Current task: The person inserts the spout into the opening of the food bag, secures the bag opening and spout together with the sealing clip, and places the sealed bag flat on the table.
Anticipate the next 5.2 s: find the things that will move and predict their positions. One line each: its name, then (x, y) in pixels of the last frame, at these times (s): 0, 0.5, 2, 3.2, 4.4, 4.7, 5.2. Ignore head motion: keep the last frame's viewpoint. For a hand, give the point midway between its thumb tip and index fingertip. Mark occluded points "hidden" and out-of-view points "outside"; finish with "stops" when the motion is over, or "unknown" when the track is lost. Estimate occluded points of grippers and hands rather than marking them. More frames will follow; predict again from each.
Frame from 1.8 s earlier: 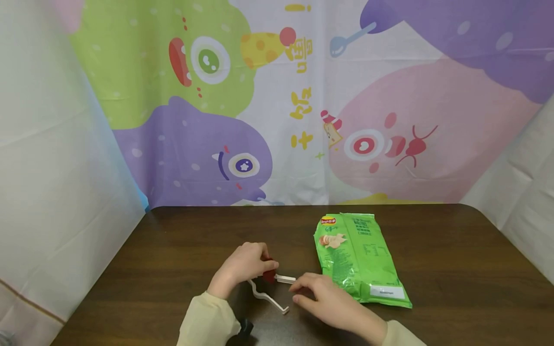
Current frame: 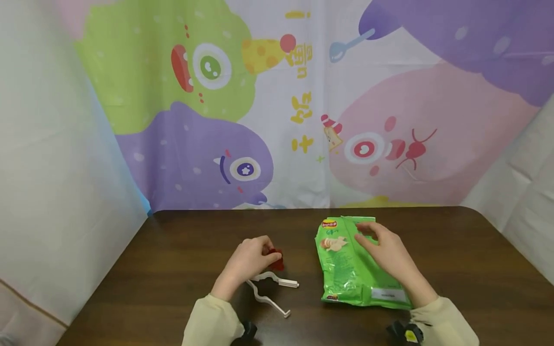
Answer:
green chip bag: (359, 262) (359, 262) (359, 262) (361, 262) (358, 267) (355, 269) (350, 274)
red spout: (276, 259) (278, 255) (277, 252) (278, 249) (285, 239) (289, 236) (292, 232)
left hand: (273, 251) (272, 248) (271, 245) (272, 242) (280, 233) (282, 230) (285, 227)
right hand: (348, 226) (354, 228) (369, 234) (374, 228) (368, 229) (364, 231) (358, 235)

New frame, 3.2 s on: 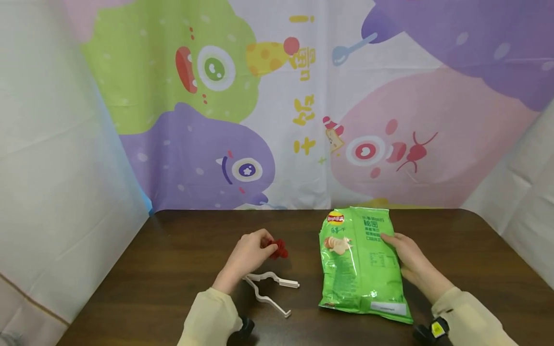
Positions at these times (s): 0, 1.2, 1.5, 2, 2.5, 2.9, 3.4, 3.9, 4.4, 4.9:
green chip bag: (362, 263) (358, 267) (355, 269) (350, 275) (346, 278) stops
red spout: (279, 249) (286, 240) (290, 237) (293, 233) (295, 231) (298, 232) (298, 234) (299, 235) hidden hidden
left hand: (273, 242) (282, 233) (284, 231) (286, 228) (289, 227) (293, 229) (296, 229) stops
right hand: (375, 229) (369, 230) (365, 232) (359, 236) stops

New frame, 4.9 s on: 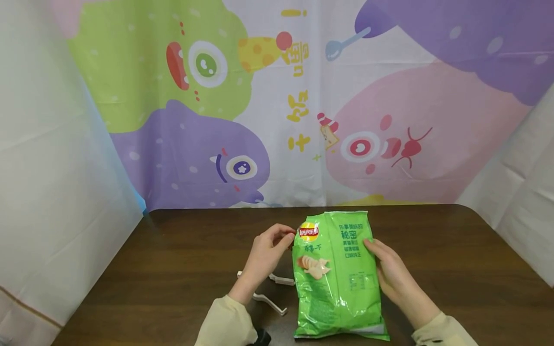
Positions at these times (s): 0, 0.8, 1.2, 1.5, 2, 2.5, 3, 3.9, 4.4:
green chip bag: (338, 276) (340, 277) (342, 277) (343, 278) (346, 278) (347, 278) stops
left hand: (291, 231) (293, 231) (297, 232) (298, 232) (300, 232) stops
right hand: (353, 235) (363, 225) (353, 216) (343, 214) (322, 216) (312, 221) (308, 232) stops

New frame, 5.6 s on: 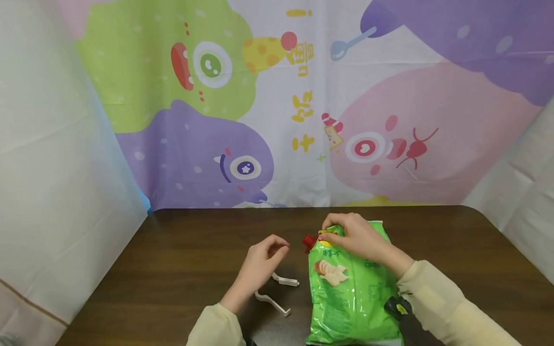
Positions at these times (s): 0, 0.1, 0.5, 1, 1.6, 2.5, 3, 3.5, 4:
white sealing clip: (270, 289) (270, 289) (270, 289) (270, 289) (270, 288) (269, 280) (272, 267) (271, 265) (271, 260)
left hand: (285, 243) (282, 246) (273, 254) (269, 265) (265, 271) (259, 272) (257, 270) (256, 271) (253, 267)

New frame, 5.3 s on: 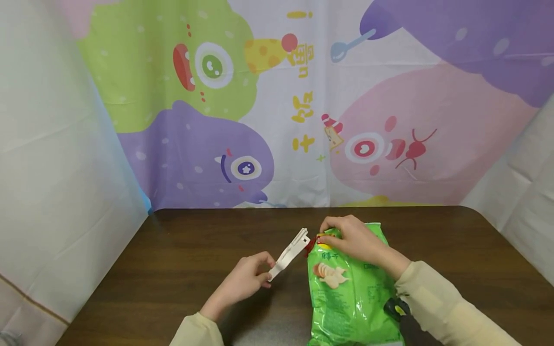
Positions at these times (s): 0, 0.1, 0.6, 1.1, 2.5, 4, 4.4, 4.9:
white sealing clip: (288, 256) (291, 256) (298, 257) (305, 255) (316, 252) (320, 249) (320, 245) (318, 243)
left hand: (270, 267) (273, 268) (279, 268) (287, 266) (297, 261) (301, 251) stops

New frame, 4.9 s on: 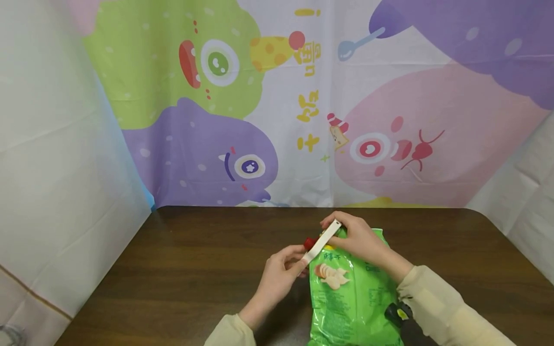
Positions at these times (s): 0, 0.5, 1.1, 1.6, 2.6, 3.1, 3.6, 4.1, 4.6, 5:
right hand: (317, 230) (320, 226) (322, 221) (322, 218) (323, 220) (323, 222) (323, 223) (322, 221) (320, 216) (323, 216)

